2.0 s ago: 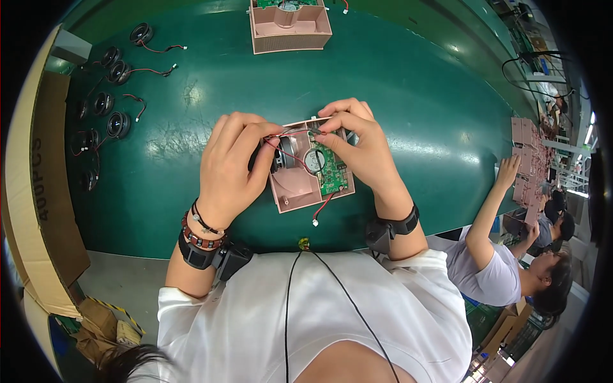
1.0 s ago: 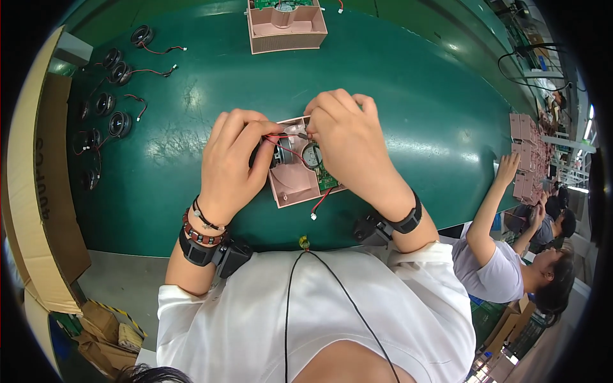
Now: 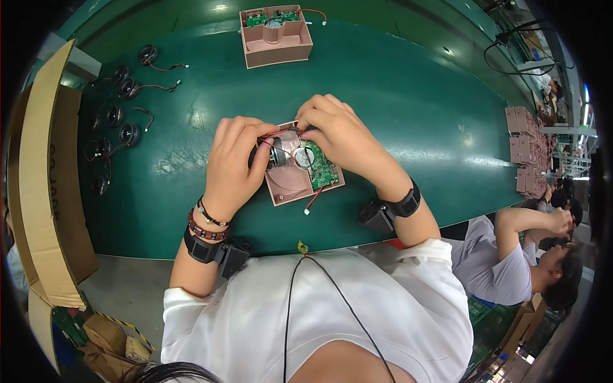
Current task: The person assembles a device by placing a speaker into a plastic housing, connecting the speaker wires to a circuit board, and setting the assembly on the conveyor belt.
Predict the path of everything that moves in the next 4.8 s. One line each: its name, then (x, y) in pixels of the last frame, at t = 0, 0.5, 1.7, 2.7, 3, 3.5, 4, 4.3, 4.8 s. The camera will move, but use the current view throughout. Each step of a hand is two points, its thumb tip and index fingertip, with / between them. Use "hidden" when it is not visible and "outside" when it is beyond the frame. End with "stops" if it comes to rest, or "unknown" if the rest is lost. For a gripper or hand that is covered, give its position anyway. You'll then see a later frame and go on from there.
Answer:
pink plastic housing with circuit board: (301, 161) (300, 164) (301, 162) (300, 162) (298, 160) (302, 166) (305, 167) (303, 167) (322, 169)
left hand: (264, 141)/(271, 130) (264, 142)/(270, 131) (275, 151)/(275, 134) (282, 161)/(283, 131) (276, 158)/(255, 110) (282, 158)/(262, 115) (284, 160)/(271, 128) (284, 160)/(267, 127) (291, 177)/(282, 135)
right hand: (304, 139)/(307, 130) (304, 140)/(307, 134) (303, 137)/(301, 123) (303, 141)/(299, 129) (277, 157)/(260, 127) (317, 169)/(297, 124) (330, 159)/(332, 123) (327, 155)/(323, 124) (351, 181)/(355, 143)

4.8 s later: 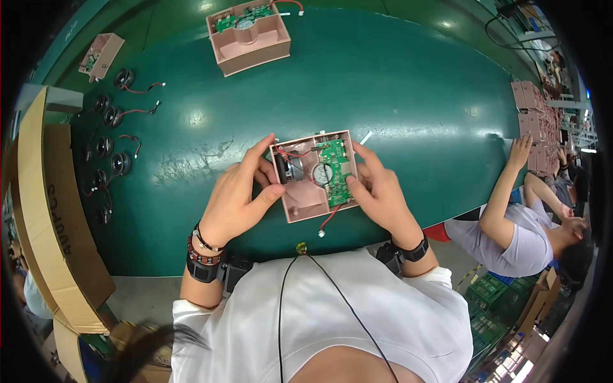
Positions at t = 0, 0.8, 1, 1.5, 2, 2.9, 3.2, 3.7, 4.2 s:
pink plastic housing with circuit board: (315, 175) (463, 96) (464, 93) (482, 97) stops
pink plastic housing with circuit board: (102, 56) (102, 56) (102, 56) (102, 56) (158, 10) (282, 159) stops
round black speaker with wires: (120, 164) (120, 164) (120, 164) (120, 164) hidden hidden (123, 160) (261, 175) (293, 187)
left hand: (283, 188)/(269, 143) (217, 93)/(212, 62) (225, 93)/(218, 61) (187, 55)/(179, 39) (160, 16)/(160, 8) (144, 158)/(128, 138) (134, 169)/(121, 150) (227, 153)/(262, 148) (259, 162)/(302, 166)
right hand: (349, 180)/(350, 139) (468, 89)/(467, 86) (470, 90)/(470, 87) (484, 112)/(486, 110) (325, 60)/(321, 55) (341, 89)/(338, 86) (351, 91)/(347, 89) (306, 171)/(300, 138) (291, 207)/(273, 165)

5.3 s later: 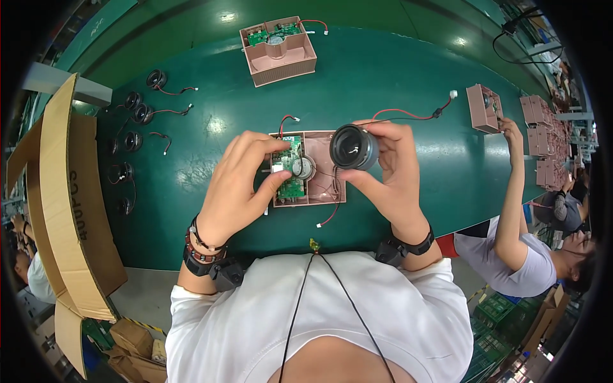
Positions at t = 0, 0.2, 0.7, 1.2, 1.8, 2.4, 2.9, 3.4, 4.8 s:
pink plastic housing with circuit board: (308, 169) (308, 168) (291, 141) (326, 172) (325, 177) (324, 180) (324, 184) (323, 191) (323, 190)
round black speaker with wires: (354, 148) (339, 148) (353, 143) (365, 139) (343, 145) (329, 146) (316, 166) (307, 178) (305, 175)
left hand: (284, 174)/(286, 147) (285, 170)/(289, 146) (266, 151)/(257, 135) (303, 152)/(308, 131) (290, 195)/(300, 154) (292, 190)/(288, 184) (298, 217)/(298, 213) (302, 228)/(302, 224) (302, 230)/(301, 222)
right hand: (333, 181)/(361, 128) (327, 174)/(348, 128) (336, 166)/(360, 124) (343, 164)/(375, 121) (328, 170)/(352, 124) (319, 168)/(338, 128) (309, 186)/(313, 150) (310, 197)/(307, 161) (305, 191)/(308, 158)

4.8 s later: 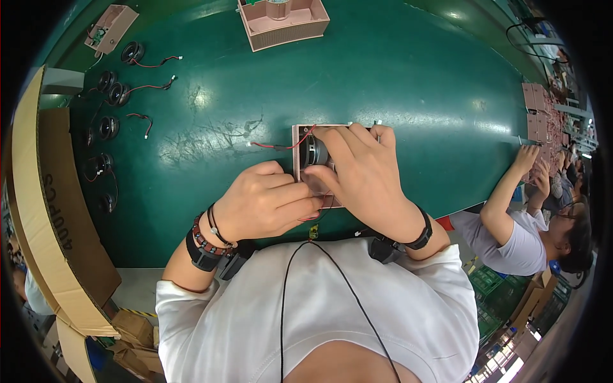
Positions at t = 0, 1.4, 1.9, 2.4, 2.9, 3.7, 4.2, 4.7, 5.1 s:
pink plastic housing with circuit board: (111, 28) (111, 28) (111, 28) (111, 28) (111, 28) (111, 28) outside outside (386, 60)
left hand: (311, 213)/(310, 205) (301, 182)/(297, 178) (302, 180)/(298, 176) (299, 175)/(300, 169) (294, 166)/(300, 155) (297, 170)/(303, 157) (298, 184)/(315, 162) (297, 186)/(311, 169) (287, 142)/(292, 124)
right hand: (313, 169)/(318, 134) (320, 167)/(317, 139) (318, 167)/(316, 139) (319, 165)/(318, 137) (322, 168)/(321, 142) (330, 109)/(317, 78) outside outside (391, 92)/(396, 90)

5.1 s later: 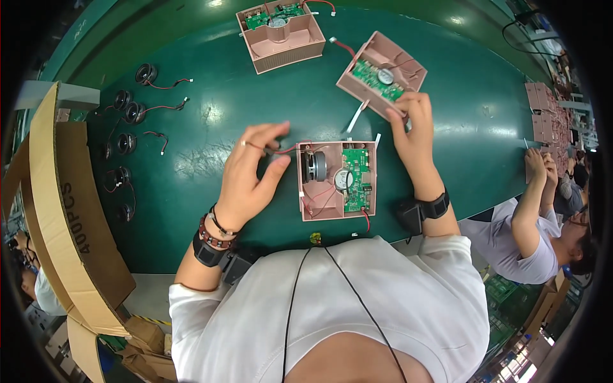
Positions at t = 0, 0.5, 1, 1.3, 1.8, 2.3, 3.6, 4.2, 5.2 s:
left hand: (290, 159)/(295, 143) (341, 157)/(344, 153) (339, 162)/(341, 164) (331, 153)/(335, 144) (336, 156)/(335, 145) (336, 157)/(334, 143) (321, 141)/(322, 136) stops
right hand: (390, 106)/(395, 103) (357, 143)/(358, 119) (363, 148)/(359, 144) (353, 153)/(357, 149) (344, 159)/(349, 148) (349, 154)/(354, 148) (353, 147)/(346, 142) (354, 157)/(350, 152) (350, 163)/(359, 159)

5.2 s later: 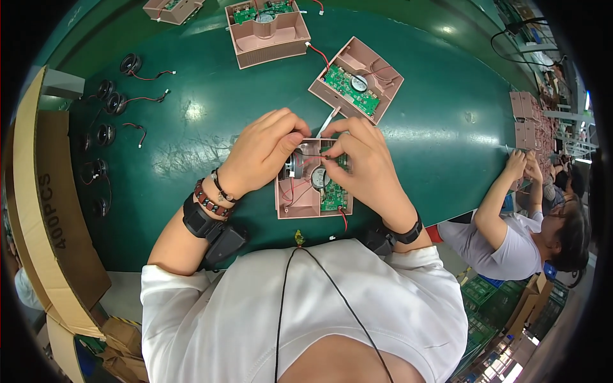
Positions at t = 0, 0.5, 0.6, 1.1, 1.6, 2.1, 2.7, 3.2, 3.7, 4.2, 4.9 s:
pink plastic housing with circuit board: (313, 178) (313, 176) (313, 176) (312, 174) (311, 175) (310, 177) (307, 178) (370, 173) (489, 107) stops
round black speaker with wires: (293, 165) (293, 165) (293, 165) (293, 165) (293, 165) (291, 164) (289, 164) (358, 161) (492, 98) stops
pink plastic housing with circuit board: (173, 8) (173, 8) (173, 8) (173, 8) (173, 8) (173, 8) (173, 8) outside outside outside (295, 147)
left hand: (303, 136)/(300, 134) (302, 128)/(299, 130) (301, 129)/(298, 131) (298, 126)/(299, 130) (296, 127)/(295, 125) (304, 157)/(300, 152) (299, 133)/(295, 122) outside (356, 1)/outside outside (263, 189)/(268, 186)
right hand: (328, 161)/(338, 157) (325, 159)/(336, 153) (327, 159)/(338, 155) (337, 145)/(338, 137) (324, 151)/(323, 144) (326, 153)/(329, 151) (311, 217)/(311, 207) (370, 210)/(383, 209) (377, 112)/(377, 102) (380, 90)/(382, 82) (375, 114)/(375, 104)

